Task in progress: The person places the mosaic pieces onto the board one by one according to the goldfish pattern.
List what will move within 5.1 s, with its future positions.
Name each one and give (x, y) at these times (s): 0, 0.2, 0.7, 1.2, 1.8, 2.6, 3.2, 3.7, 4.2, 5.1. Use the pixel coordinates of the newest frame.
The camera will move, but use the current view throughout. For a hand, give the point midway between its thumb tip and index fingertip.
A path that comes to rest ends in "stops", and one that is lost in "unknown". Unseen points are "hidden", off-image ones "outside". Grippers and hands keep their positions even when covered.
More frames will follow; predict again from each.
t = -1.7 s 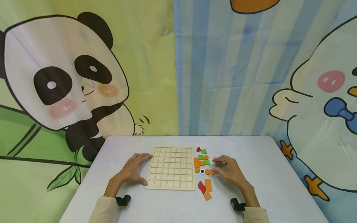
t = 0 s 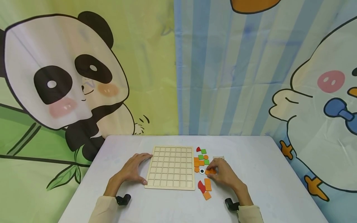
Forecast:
orange round mosaic piece: (208, 172) (207, 172) (205, 171) (202, 171) (197, 171) (190, 170) (183, 170) (178, 169) (172, 171) (158, 169)
right hand: (205, 174) (205, 173) (203, 173) (199, 174) (195, 173) (187, 171) (181, 172) (176, 172) (169, 173) (155, 171)

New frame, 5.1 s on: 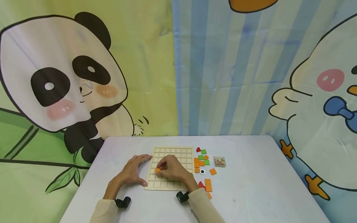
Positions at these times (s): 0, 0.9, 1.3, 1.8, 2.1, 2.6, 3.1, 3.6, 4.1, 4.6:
right hand: (155, 172) (150, 172) (150, 171) (151, 171) (161, 165) (185, 163) (195, 169) (195, 173) (195, 173) (193, 167)

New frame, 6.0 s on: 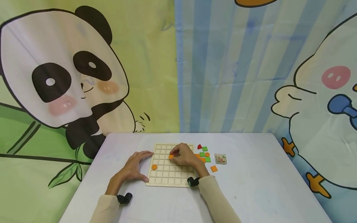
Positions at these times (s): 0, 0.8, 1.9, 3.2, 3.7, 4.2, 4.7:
orange round mosaic piece: (171, 157) (160, 156) (157, 156) stops
right hand: (169, 158) (157, 157) (155, 156) (175, 154) (200, 150) (209, 154) (208, 155)

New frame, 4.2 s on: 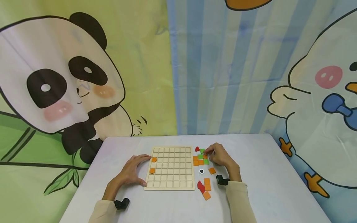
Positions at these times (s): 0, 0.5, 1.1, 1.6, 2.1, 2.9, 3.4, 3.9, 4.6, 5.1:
orange round mosaic piece: (205, 157) (205, 157) (206, 157) (206, 157) (204, 155) (189, 164) (181, 167) (173, 173) (165, 175) (159, 177)
right hand: (207, 156) (205, 157) (206, 158) (205, 159) (201, 158) (187, 166) (179, 171) (172, 175) (163, 178) (157, 179)

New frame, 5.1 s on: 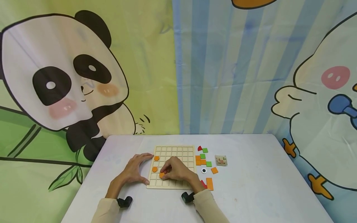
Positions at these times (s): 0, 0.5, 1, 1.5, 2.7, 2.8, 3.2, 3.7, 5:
right hand: (160, 177) (158, 177) (158, 176) (158, 177) (187, 172) (189, 174) (199, 185) (198, 188) (196, 184)

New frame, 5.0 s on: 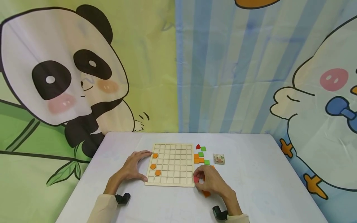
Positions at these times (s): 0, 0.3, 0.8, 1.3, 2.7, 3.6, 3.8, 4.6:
red quarter-circle mosaic piece: (196, 180) (193, 178) (182, 174) (172, 171) (165, 172) stops
right hand: (194, 182) (191, 180) (180, 175) (170, 174) (161, 174) (163, 174) (165, 172) (193, 165)

